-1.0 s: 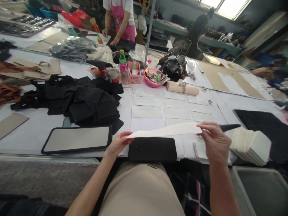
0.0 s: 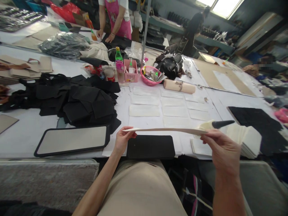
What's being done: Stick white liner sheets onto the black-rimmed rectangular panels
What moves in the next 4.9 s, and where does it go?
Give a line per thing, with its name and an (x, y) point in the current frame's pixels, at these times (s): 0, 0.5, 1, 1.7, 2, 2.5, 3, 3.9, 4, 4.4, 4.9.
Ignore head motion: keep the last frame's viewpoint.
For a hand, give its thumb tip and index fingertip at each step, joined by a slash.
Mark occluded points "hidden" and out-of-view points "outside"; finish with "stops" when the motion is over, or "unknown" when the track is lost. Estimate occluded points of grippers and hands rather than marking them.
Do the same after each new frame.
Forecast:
white liner sheet: (166, 130) (160, 137) (152, 147) (149, 147) stops
left hand: (134, 130)/(133, 129) (132, 139)/(130, 142) (131, 148)/(127, 150) (130, 148)/(126, 150) (130, 148)/(127, 150) (129, 149)/(128, 150) (130, 149)/(129, 151) (130, 149)/(129, 151) (130, 149)/(129, 151) (131, 149)/(128, 151) (143, 146)/(146, 137)
right hand: (202, 135)/(205, 134) (191, 139)/(191, 141) (175, 146)/(174, 149) (173, 146)/(172, 149) (173, 146)/(172, 149) (172, 146)/(172, 148) (172, 146)/(172, 148) (172, 146)/(171, 149) (171, 146)/(172, 149) (171, 146)/(173, 149) (149, 143)/(148, 135)

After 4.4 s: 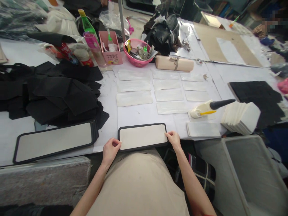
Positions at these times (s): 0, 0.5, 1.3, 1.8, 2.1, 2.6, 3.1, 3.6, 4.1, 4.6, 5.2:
white liner sheet: (144, 136) (141, 136) (143, 136) (144, 136) (143, 137) (144, 131) (135, 112) stops
black rectangular panel: (143, 137) (143, 137) (143, 137) (144, 136) (143, 137) (144, 131) (135, 112) stops
white liner sheet: (135, 98) (135, 98) (135, 98) (135, 98) (135, 98) (135, 98) (135, 98) (134, 98) (134, 97) (138, 107) (147, 124)
left hand: (121, 142)/(119, 145) (134, 137)/(136, 128) (134, 139)/(131, 127) (121, 140)/(119, 133) (122, 141)/(120, 134) (121, 134)/(119, 133) (117, 111)/(115, 113) (116, 103)/(116, 104) (116, 100)/(116, 101) (110, 111)/(108, 110) (112, 133)/(111, 128)
right hand: (165, 133)/(167, 135) (141, 134)/(139, 126) (154, 131)/(159, 121) (164, 133)/(167, 128) (165, 134)/(167, 129) (169, 127)/(171, 121) (154, 110)/(155, 105) (154, 97)/(153, 98) (152, 94)/(152, 96) (166, 102)/(165, 102) (185, 123)/(185, 118)

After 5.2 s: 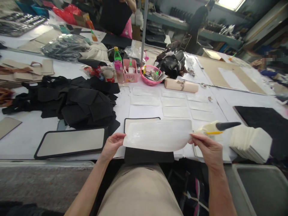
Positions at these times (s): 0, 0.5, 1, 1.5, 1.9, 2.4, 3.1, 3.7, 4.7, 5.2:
white liner sheet: (158, 135) (151, 147) (156, 158) (151, 158) (151, 151) (154, 155) (150, 151) (148, 151) stops
left hand: (126, 140)/(124, 136) (124, 142)/(123, 141) (123, 140)/(121, 138) (123, 144)/(121, 142) (125, 147)/(122, 144) (127, 149)/(124, 152) (129, 145)/(126, 148) stops
right hand: (193, 138)/(193, 134) (186, 146)/(185, 144) (175, 147)/(176, 146) (172, 171)/(176, 163) (180, 171)/(180, 169) (181, 162)/(180, 164) (174, 150)/(175, 154) (172, 150)/(171, 153) stops

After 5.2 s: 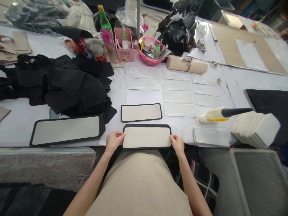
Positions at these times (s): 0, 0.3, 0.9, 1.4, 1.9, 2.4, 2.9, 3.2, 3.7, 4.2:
left hand: (126, 133)/(123, 136) (126, 133)/(123, 136) (126, 133)/(123, 136) (126, 133)/(124, 136) (126, 134)/(123, 137) (141, 137)/(142, 128) (139, 139)/(137, 127) (139, 140)/(138, 126) (127, 137)/(123, 128) (126, 140)/(125, 135)
right hand: (171, 136)/(170, 138) (170, 135)/(170, 138) (171, 136)/(170, 138) (171, 136)/(170, 138) (173, 135)/(174, 138) (140, 135)/(140, 126) (161, 135)/(167, 125) (160, 135)/(166, 125) (175, 139)/(175, 135) (172, 142)/(173, 138)

